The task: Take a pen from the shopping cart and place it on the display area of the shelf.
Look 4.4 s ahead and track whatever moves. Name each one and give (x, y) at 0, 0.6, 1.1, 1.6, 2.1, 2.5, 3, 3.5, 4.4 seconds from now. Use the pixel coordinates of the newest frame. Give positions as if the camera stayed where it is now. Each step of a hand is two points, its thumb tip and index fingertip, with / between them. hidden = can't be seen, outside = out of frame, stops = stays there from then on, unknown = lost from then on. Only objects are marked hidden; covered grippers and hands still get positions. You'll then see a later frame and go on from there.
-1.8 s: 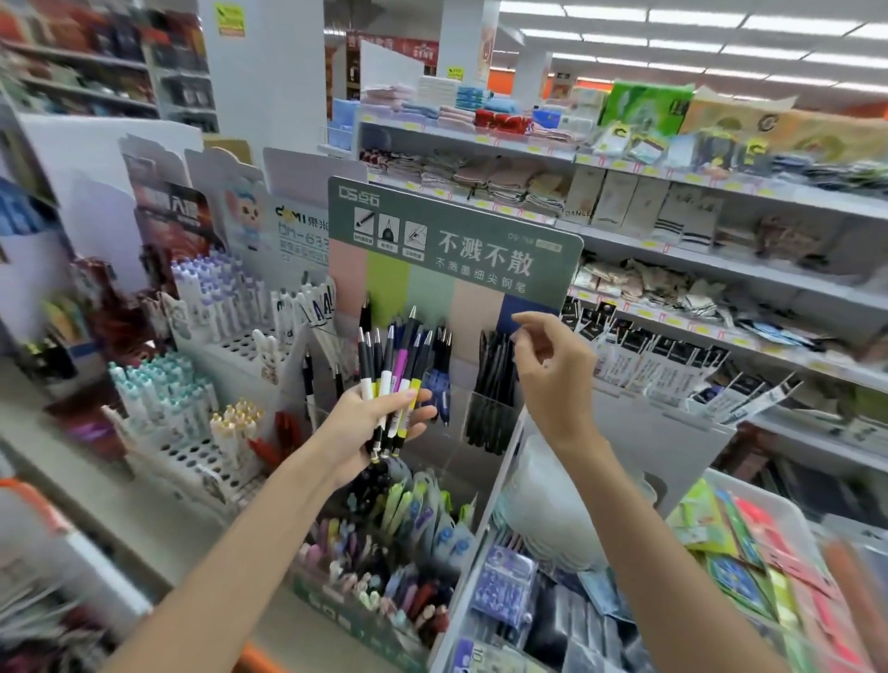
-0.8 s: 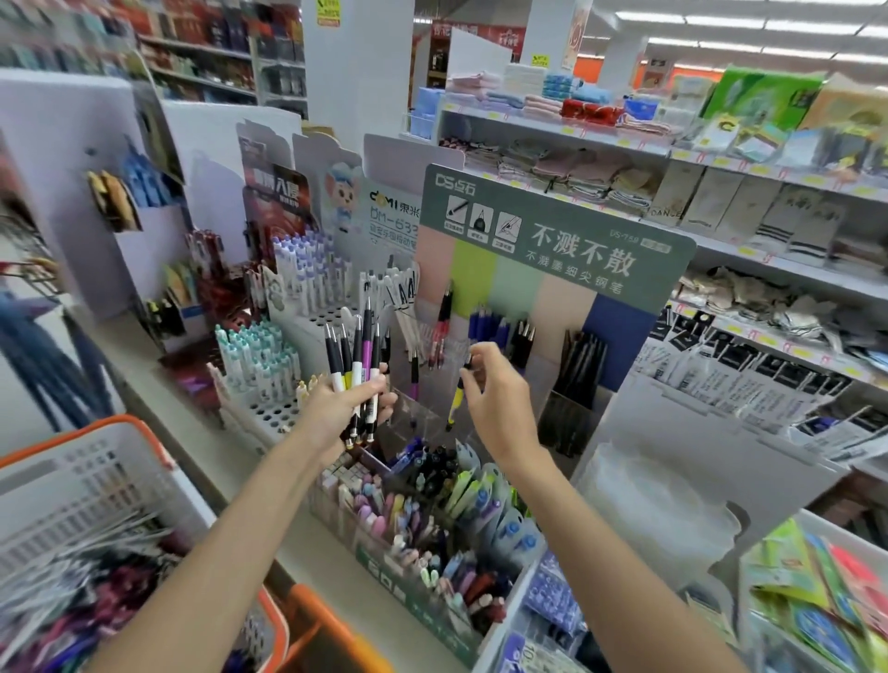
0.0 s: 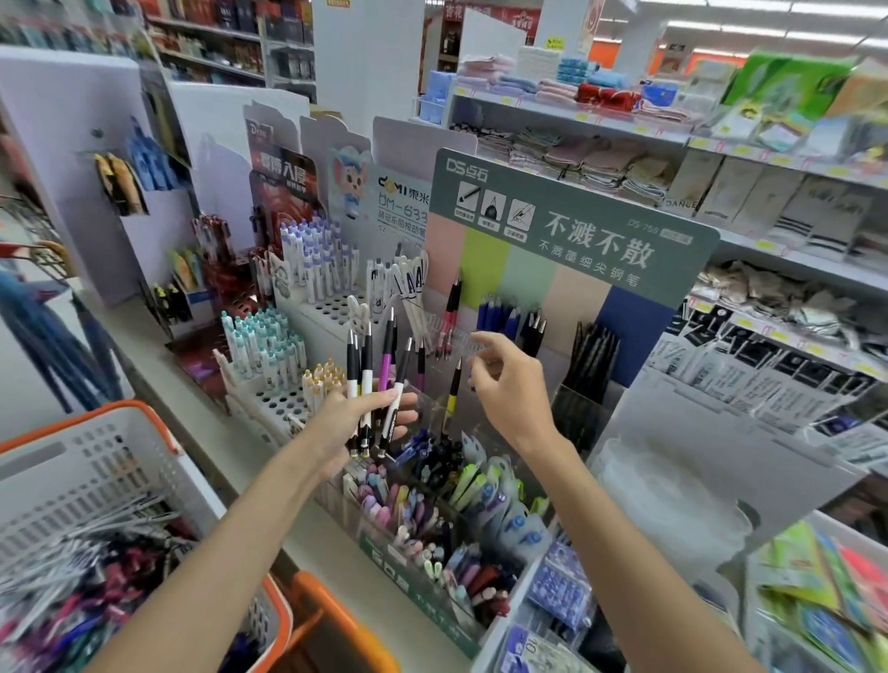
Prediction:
bunch of white, yellow and purple pens: (369, 389) (336, 381) (328, 386) (333, 395) (365, 386) (357, 402) (359, 404) (404, 402) (335, 411)
white pen with black grip: (395, 398) (448, 333) (391, 360) (387, 361) (387, 361) (387, 361) (387, 361) hidden hidden
purple pen with black grip: (386, 364) (347, 360) (346, 363) (364, 364) (414, 356) (421, 369) (417, 372) hidden hidden
white pen with black grip: hidden hidden hidden hidden hidden (363, 397) (368, 395) (420, 395) (395, 360)
left hand: (400, 394)/(407, 394) (367, 386)/(372, 380) (360, 394)/(365, 378) (365, 393)/(366, 389) (400, 388)/(403, 381) (378, 394)/(395, 393) (379, 395)/(395, 395) (431, 399)/(443, 407) (354, 414)/(371, 391)
right hand: (476, 358)/(473, 330) (471, 311)/(484, 302) (402, 333)/(404, 328) (427, 325)/(421, 304) (422, 331)/(436, 299) (424, 353)/(429, 336) (441, 348)/(436, 317) (423, 362)/(423, 339) (402, 328)/(407, 306)

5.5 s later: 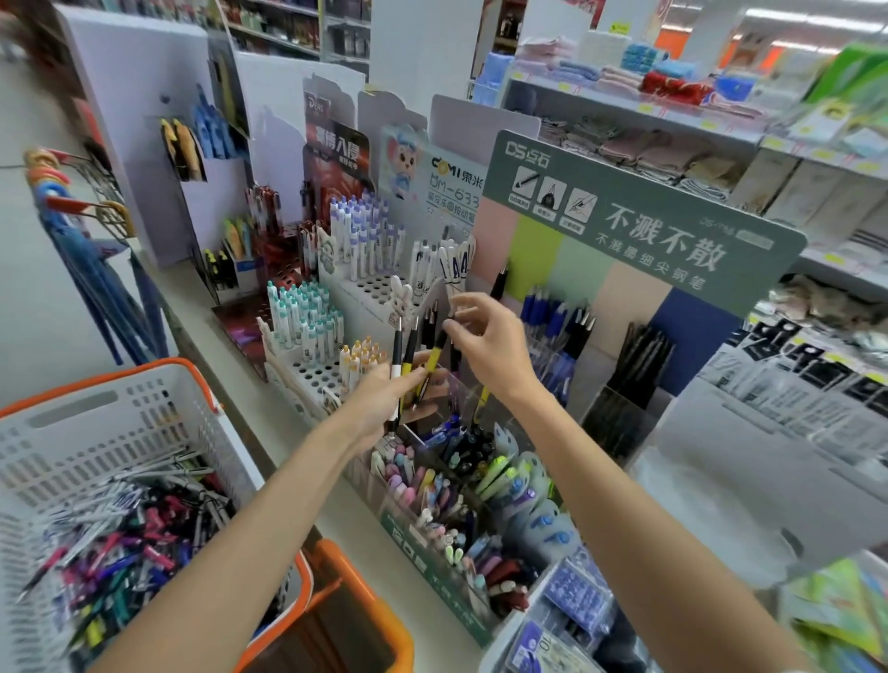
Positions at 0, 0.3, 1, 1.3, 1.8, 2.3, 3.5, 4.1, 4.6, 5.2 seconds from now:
bunch of white, yellow and purple pens: (402, 372) (406, 378) (419, 403) (439, 396) (435, 390) hidden hidden hidden hidden hidden
yellow pen with black grip: (433, 361) (510, 360) (487, 389) (487, 389) hidden hidden hidden hidden hidden hidden
yellow pen with black grip: (408, 364) (413, 375) (425, 401) (446, 396) (511, 365) (490, 390) (486, 396) hidden hidden hidden
white pen with black grip: (395, 369) (402, 375) (413, 410) (434, 397) (435, 390) (425, 392) (463, 310) (427, 355) hidden hidden
left hand: (424, 370)/(436, 363) (423, 378)/(439, 377) (429, 402)/(444, 400) (457, 392)/(473, 391) (455, 381)/(471, 371) (424, 384)/(441, 392) (383, 368)/(381, 352) (360, 383)/(362, 367) (290, 437)/(308, 424) (82, 671)/(104, 661)
right hand: (450, 321)/(451, 301) (527, 326)/(532, 304) (509, 376)/(506, 339) (519, 361)/(517, 336) (541, 338)/(548, 326) (503, 365)/(508, 360) (487, 291)/(490, 280) (441, 324)/(435, 321) (358, 394)/(346, 379) (228, 572)/(209, 564)

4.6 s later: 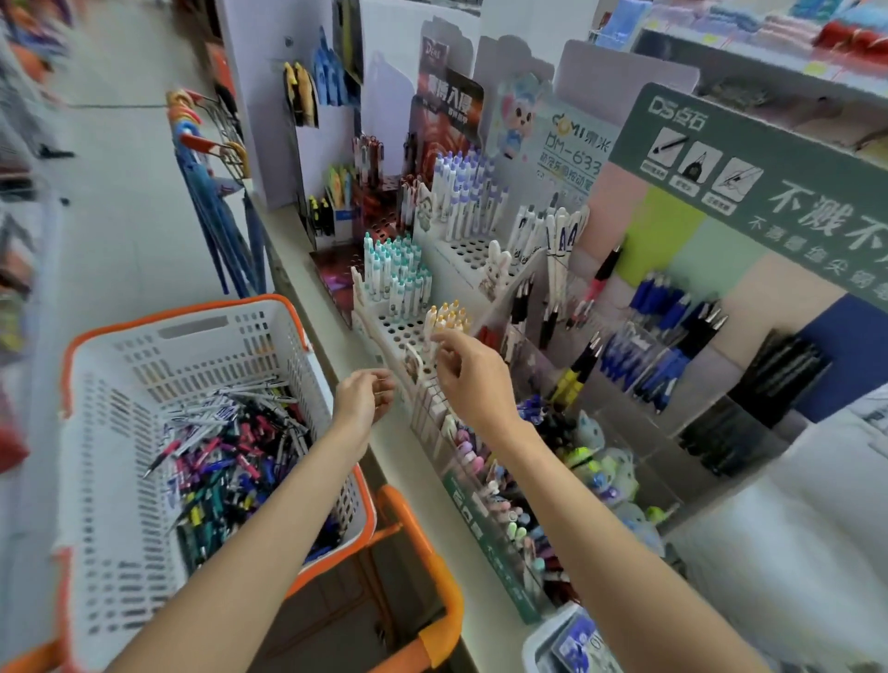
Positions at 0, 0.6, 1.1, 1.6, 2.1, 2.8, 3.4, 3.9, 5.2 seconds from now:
bunch of teal, black and yellow pens: hidden (192, 509) (192, 509) (203, 497) (212, 520) (209, 517) (200, 449) (199, 415) (179, 431)
left hand: (371, 386)/(389, 377) (187, 548)/(203, 543) (208, 543)/(186, 567) (226, 514)/(174, 547) (234, 536)/(207, 563) (232, 533)/(196, 540) (243, 444)/(243, 435) (242, 419)/(246, 407) (221, 404)/(233, 395)
right hand: (443, 357)/(433, 340) (305, 496)/(290, 485) (290, 507)/(286, 496) (293, 510)/(289, 498) (298, 511)/(293, 500) (295, 515)/(290, 508) (301, 447)/(274, 460) (290, 396)/(249, 413) (229, 392)/(221, 388)

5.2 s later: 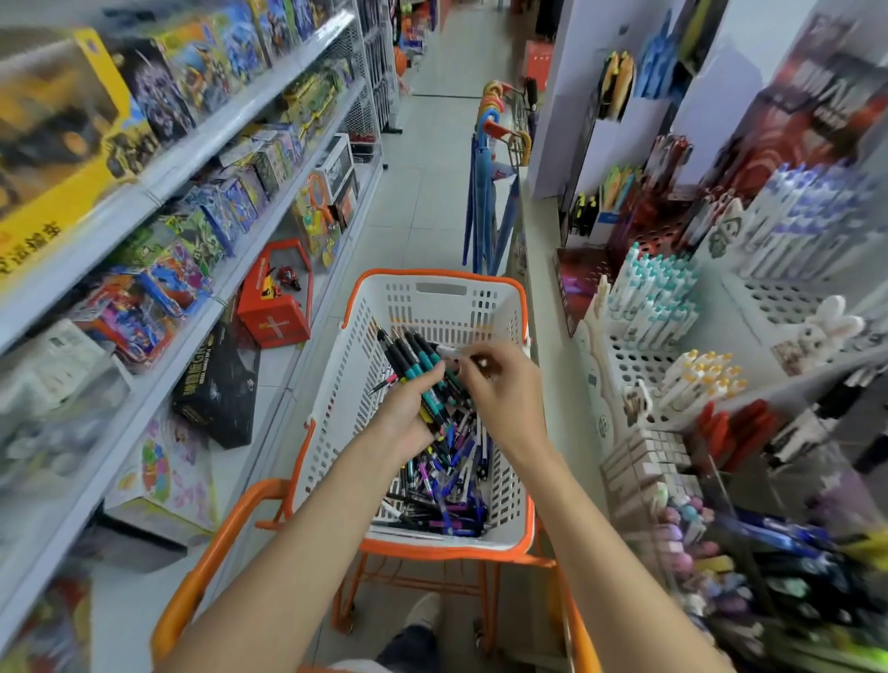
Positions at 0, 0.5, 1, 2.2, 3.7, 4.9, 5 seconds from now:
bunch of teal, black and yellow pens: (419, 377) (427, 396) (435, 408) (413, 381) (418, 384) (634, 424) (711, 447)
slim black pen: hidden hidden (468, 363) hidden (436, 366) (673, 408) (766, 438)
white pen with black grip: hidden (451, 403) (452, 432) (435, 388) hidden hidden hidden
yellow pen with black grip: hidden hidden hidden hidden (429, 384) (648, 433) (719, 457)
left hand: (452, 366)/(462, 362) (458, 418)/(471, 402) (454, 444)/(470, 437) (444, 381)/(451, 374) (439, 379)/(454, 376) (684, 444)/(666, 444) (746, 470)/(744, 480)
right hand: (462, 359)/(458, 353) (472, 330)/(464, 314) (488, 325)/(486, 310) (449, 371)/(445, 379) (457, 351)/(458, 334) (695, 385)/(676, 382) (793, 418)/(773, 415)

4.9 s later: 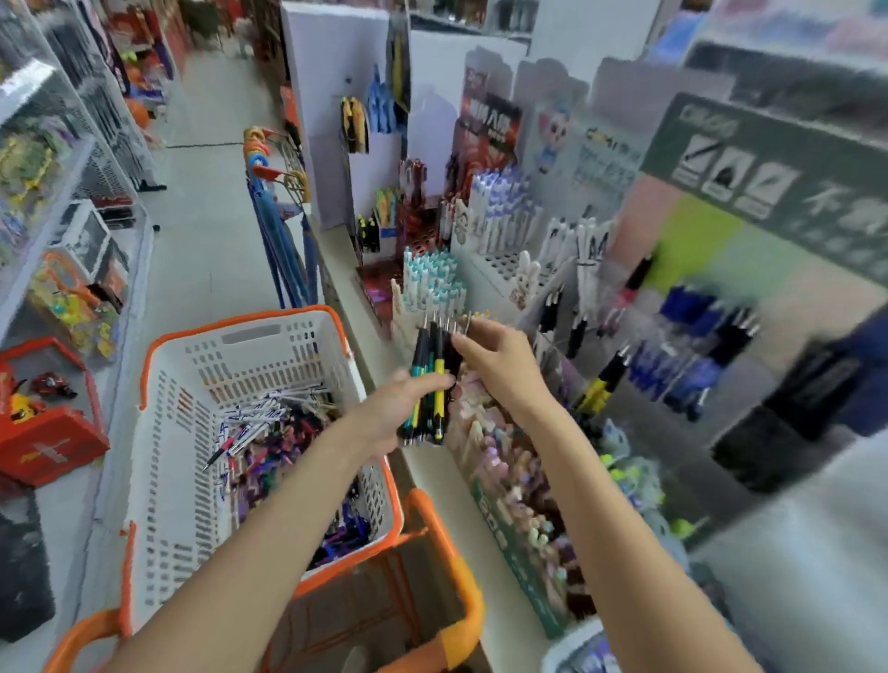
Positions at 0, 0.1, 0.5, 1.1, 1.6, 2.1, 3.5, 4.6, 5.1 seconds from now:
bunch of teal, black and yellow pens: (429, 382) (478, 376) (634, 375) (682, 405) (678, 402) (636, 371) (493, 344) (564, 374) (565, 378)
slim black pen: (455, 361) (509, 357) (731, 369) (826, 418) (826, 418) hidden hidden hidden hidden
white pen with black grip: hidden hidden hidden (706, 416) (702, 414) (672, 379) (549, 325) hidden hidden
teal pen with black grip: hidden hidden hidden hidden hidden hidden (522, 341) (675, 420) (669, 415)
yellow pen with black grip: (440, 384) (485, 381) (654, 382) (700, 413) (694, 408) (654, 376) (506, 345) (581, 375) (586, 387)
left hand: (462, 382)/(456, 388) (503, 383)/(502, 390) (669, 381)/(685, 387) (720, 416)/(730, 419) (714, 417)/(717, 423) (669, 379)/(678, 387) (520, 349)/(527, 352) (582, 389)/(602, 375) (585, 396)/(589, 384)
right hand: (454, 337)/(444, 339) (511, 336)/(501, 339) (779, 325)/(829, 283) outside outside (688, 341)/(703, 306) (605, 289)/(601, 274) (688, 399)/(700, 373) (675, 401)/(684, 383)

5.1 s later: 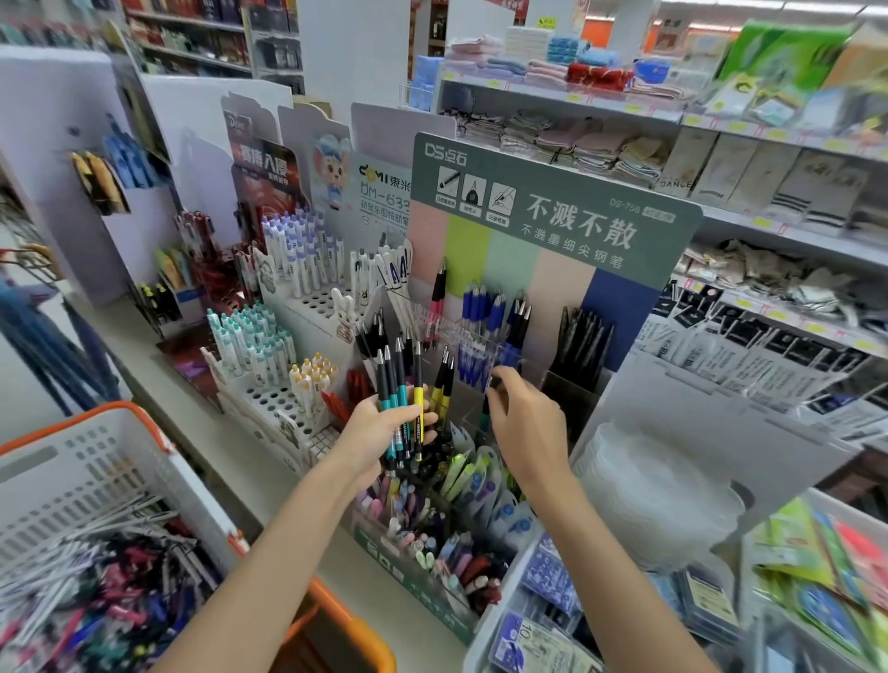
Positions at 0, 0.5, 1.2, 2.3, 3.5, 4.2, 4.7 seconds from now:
bunch of teal, black and yellow pens: (400, 400) (419, 404) (369, 398) (421, 409) (405, 411) (440, 418) (402, 416)
yellow pen with black grip: (419, 402) (454, 404) (460, 368) hidden (443, 387) hidden hidden
teal pen with black grip: hidden hidden hidden (441, 392) (486, 397) stops
teal pen with black grip: hidden hidden hidden hidden (415, 402) (462, 406) (491, 399)
left hand: (421, 411)/(423, 397) (447, 411)/(454, 395) (393, 402)/(402, 387) (451, 408)/(468, 398) (425, 415)/(444, 408) (468, 418)/(485, 422) (425, 407)/(450, 396)
right hand: (490, 389)/(493, 372) (472, 369)/(475, 339) (465, 352)/(474, 324) (465, 361)/(465, 331) (495, 390)/(491, 363) (475, 371)/(476, 351) (498, 379)/(501, 358)

